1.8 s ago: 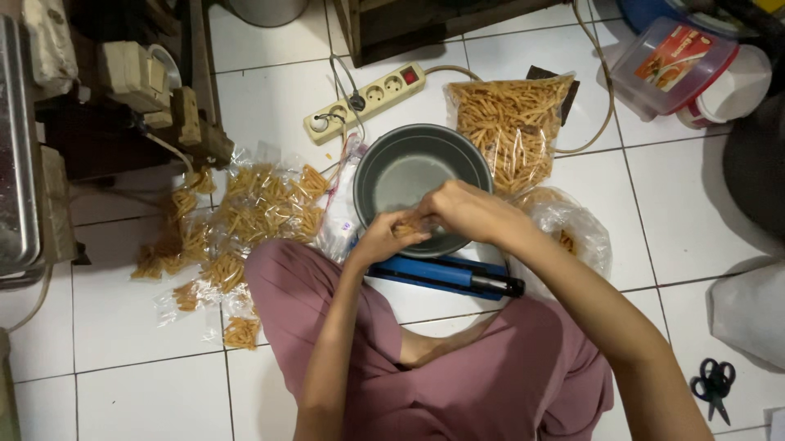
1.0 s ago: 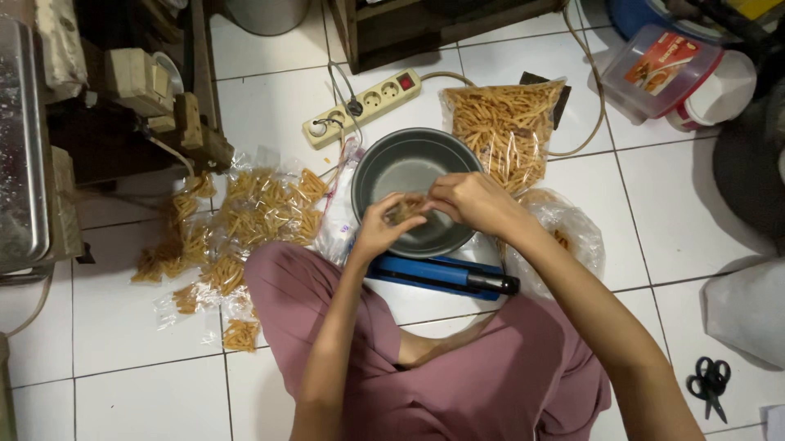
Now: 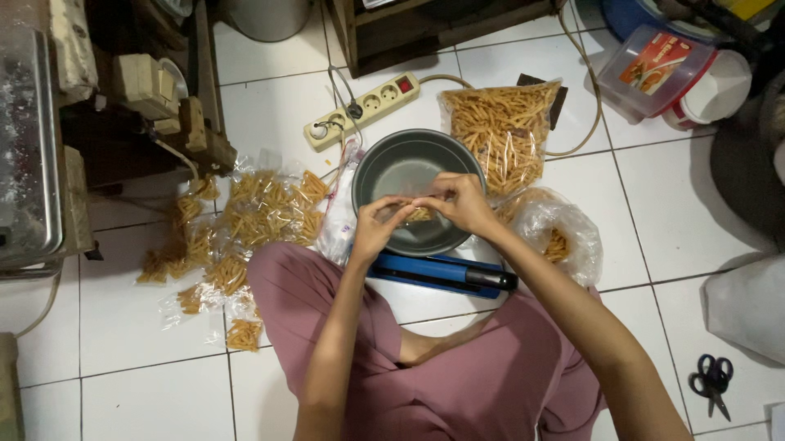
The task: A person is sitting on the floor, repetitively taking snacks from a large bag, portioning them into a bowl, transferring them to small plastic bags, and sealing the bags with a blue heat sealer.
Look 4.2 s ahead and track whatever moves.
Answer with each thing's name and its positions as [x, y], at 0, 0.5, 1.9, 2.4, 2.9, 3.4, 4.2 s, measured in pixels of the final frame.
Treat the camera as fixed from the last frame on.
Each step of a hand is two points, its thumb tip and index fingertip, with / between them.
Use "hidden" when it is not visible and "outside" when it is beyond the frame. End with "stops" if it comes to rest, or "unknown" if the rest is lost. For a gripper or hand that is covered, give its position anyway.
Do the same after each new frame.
small clear packet of snack sticks: [417, 209] [412, 269] [415, 293] [418, 287] [420, 286] [421, 288] [428, 288]
left hand: [414, 208]/[411, 199] [408, 263]/[409, 257] [418, 284]/[406, 283] [422, 280]/[411, 278] [424, 279]/[416, 277] [424, 282]/[414, 280] [434, 282]/[424, 280]
right hand: [413, 205]/[422, 201] [411, 266]/[418, 265] [484, 253]/[468, 236] [481, 263]/[462, 249] [480, 261]/[459, 252] [481, 261]/[459, 255] [483, 269]/[465, 257]

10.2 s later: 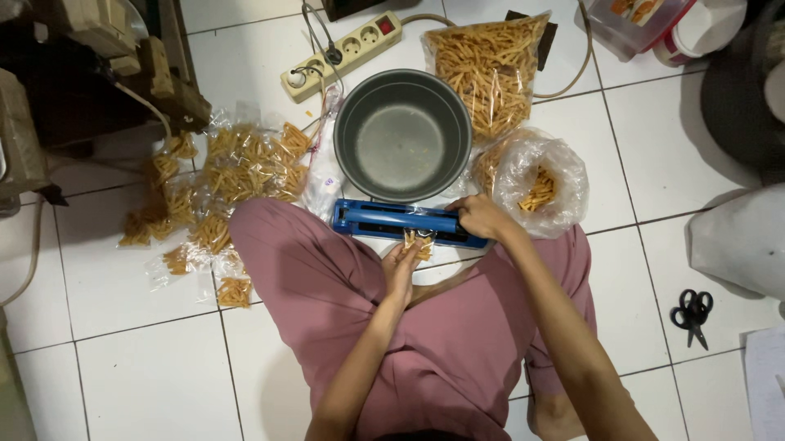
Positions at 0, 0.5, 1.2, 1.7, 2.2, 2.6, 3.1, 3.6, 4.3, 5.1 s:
small clear packet of snack sticks: [418, 243] [418, 243] [417, 243] [418, 241] [418, 241] [417, 240] [419, 242] [418, 242] [369, 227] [390, 141]
left hand: [424, 239]/[416, 236] [425, 238]/[416, 236] [419, 245]/[408, 243] [423, 245]/[417, 242] [422, 250]/[415, 240] [425, 240]/[417, 238] [426, 239]/[417, 239] [420, 238]/[413, 240] [368, 233]/[353, 228] [391, 144]/[376, 137]
right hand: [461, 215]/[446, 217] [462, 217]/[446, 217] [456, 208]/[442, 207] [456, 208]/[440, 205] [454, 208]/[438, 206] [454, 208]/[438, 207] [454, 208]/[439, 207] [458, 213]/[451, 213] [460, 167]/[443, 133] [409, 115]/[412, 102]

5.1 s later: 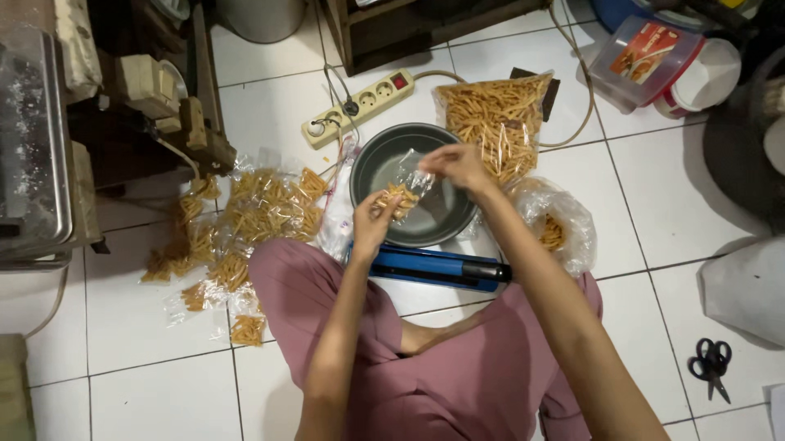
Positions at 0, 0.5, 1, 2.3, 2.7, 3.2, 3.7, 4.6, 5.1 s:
small clear packet of snack sticks: [402, 191] [396, 202] [396, 198] [405, 205] [224, 232] hidden hidden hidden hidden
left hand: [403, 194]/[389, 186] [401, 205]/[392, 192] [395, 200]/[387, 195] [411, 209]/[400, 203] [257, 217]/[247, 219] [335, 244]/[329, 238] [326, 236]/[328, 238] [333, 233]/[329, 230] [326, 222]/[323, 220]
right hand: [420, 169]/[423, 157] [400, 205]/[402, 179] [412, 202]/[411, 179] [415, 219]/[415, 189] [529, 226]/[534, 208] [522, 245]/[536, 219] [529, 245]/[532, 237] [527, 253]/[532, 250] [528, 241]/[528, 230]

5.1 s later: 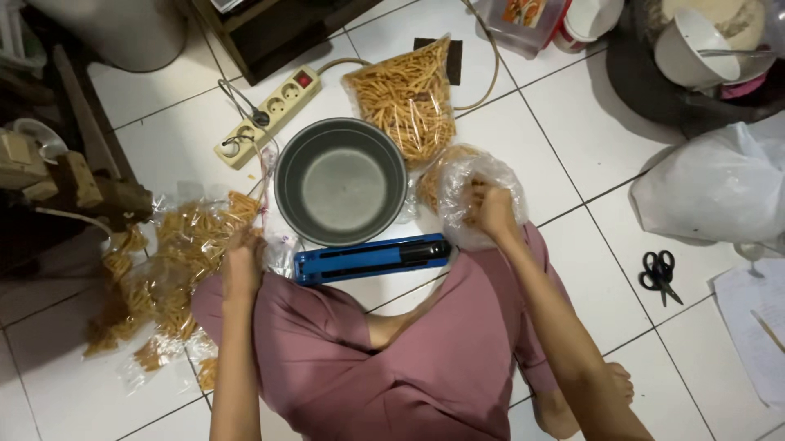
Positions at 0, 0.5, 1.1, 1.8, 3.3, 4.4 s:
small empty clear plastic bag: [250, 235] [229, 244] stops
handful of yellow snack sticks: [476, 194] [461, 193] [332, 215] stops
pinch of yellow snack sticks: hidden hidden hidden hidden [475, 194] [342, 206]
left hand: [264, 243]/[261, 240] [251, 246]/[249, 242] [247, 243]/[245, 238] [248, 243]/[244, 241] stops
right hand: [468, 208]/[465, 197] [455, 184]/[456, 169] [347, 195]/[342, 191] [464, 207]/[463, 201] [471, 191]/[470, 174] [460, 210]/[459, 205]

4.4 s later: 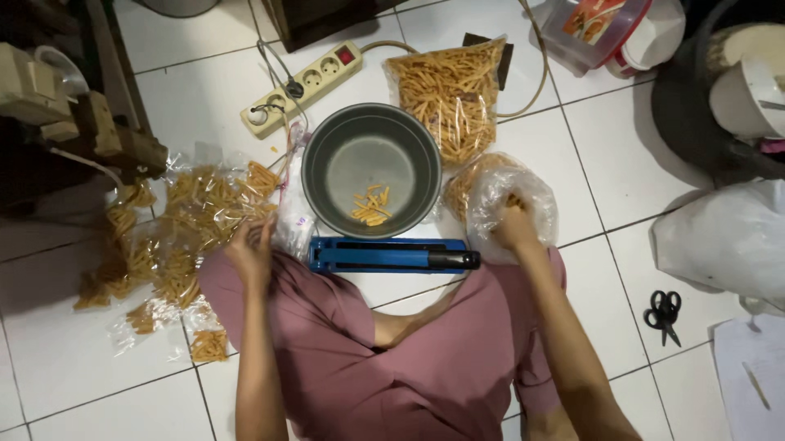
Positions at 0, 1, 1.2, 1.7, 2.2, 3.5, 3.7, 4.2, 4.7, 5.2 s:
small empty clear plastic bag: [249, 219] [248, 218] [248, 220] [347, 206] [350, 192] [377, 210] [382, 214] [373, 226] [364, 229] [355, 229]
pinch of yellow snack sticks: hidden [444, 209] [393, 204] hidden hidden hidden hidden hidden hidden hidden
left hand: [272, 224]/[267, 223] [270, 219]/[266, 219] [263, 221]/[262, 217] [332, 207]/[331, 202] [319, 199]/[303, 205] [366, 215]/[364, 214] [370, 212]/[369, 213] [340, 217]/[368, 207] [323, 214]/[337, 196] [336, 213]/[342, 197]
right hand: [493, 220]/[492, 215] [447, 212]/[444, 206] [409, 204]/[403, 192] [356, 214]/[354, 202] [390, 194]/[386, 184] [400, 204]/[389, 193] [394, 206]/[391, 198] [383, 214]/[377, 211] [397, 235]/[396, 237] [366, 257]/[371, 254]

